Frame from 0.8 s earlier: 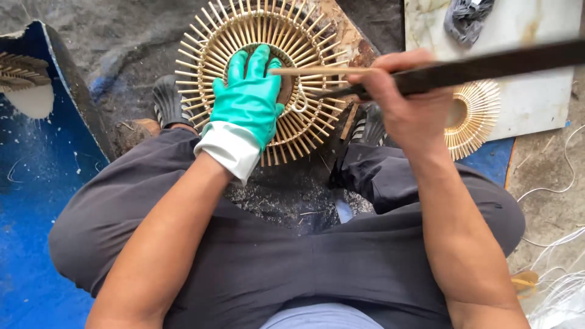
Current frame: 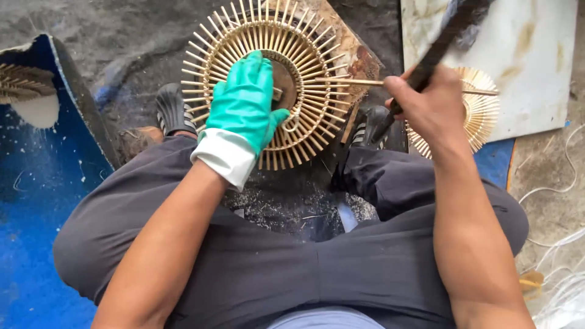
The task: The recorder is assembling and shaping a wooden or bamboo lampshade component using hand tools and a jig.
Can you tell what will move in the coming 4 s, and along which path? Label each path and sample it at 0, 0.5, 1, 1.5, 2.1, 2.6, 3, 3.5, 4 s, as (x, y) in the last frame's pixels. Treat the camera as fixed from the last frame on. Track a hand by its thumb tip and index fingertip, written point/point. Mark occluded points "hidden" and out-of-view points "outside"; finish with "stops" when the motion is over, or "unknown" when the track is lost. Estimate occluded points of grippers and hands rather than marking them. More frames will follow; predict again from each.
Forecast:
large round rattan sunburst frame: (265, 84) (261, 80) (260, 81) (260, 74) (263, 84) (263, 80) (261, 83) (261, 81) (256, 76)
long dark machete: (430, 64) (393, 67) (396, 107) (365, 200) (465, 76) (375, 66) (389, 55) (365, 48) (356, 47)
thin rattan measuring stick: (400, 85) (376, 93) (360, 105) (340, 174) (380, 102) (376, 84) (391, 78) (381, 83) (374, 84)
left hand: (283, 113)/(269, 63) (281, 114)/(269, 62) (278, 109)/(271, 69) (279, 109)/(270, 67) (276, 107)/(273, 66) (278, 112)/(267, 58) (276, 112)/(268, 62) (269, 107)/(269, 65) (274, 108)/(271, 58)
right hand: (391, 74)/(399, 78) (365, 87)/(377, 90) (382, 108)/(381, 114) (363, 176)/(353, 149) (407, 109)/(419, 96) (359, 81)/(374, 77) (375, 72)/(388, 75) (366, 81)/(377, 81) (357, 80)/(368, 82)

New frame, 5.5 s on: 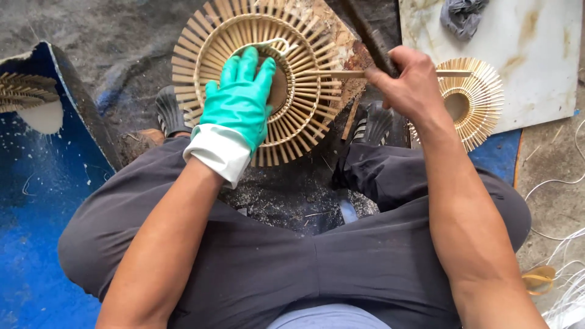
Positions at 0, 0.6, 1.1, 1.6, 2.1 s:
long dark machete: (370, 44) (351, 45) (354, 45) (367, 44) (358, 37)
left hand: (267, 111)/(266, 56) (269, 114)/(264, 59) (276, 112)/(263, 60) (275, 114)/(261, 65) (271, 114)/(268, 70)
right hand: (368, 77)/(376, 79) (358, 81)/(372, 85) (355, 76)/(369, 79) (365, 72)/(375, 75) (362, 75)/(374, 76)

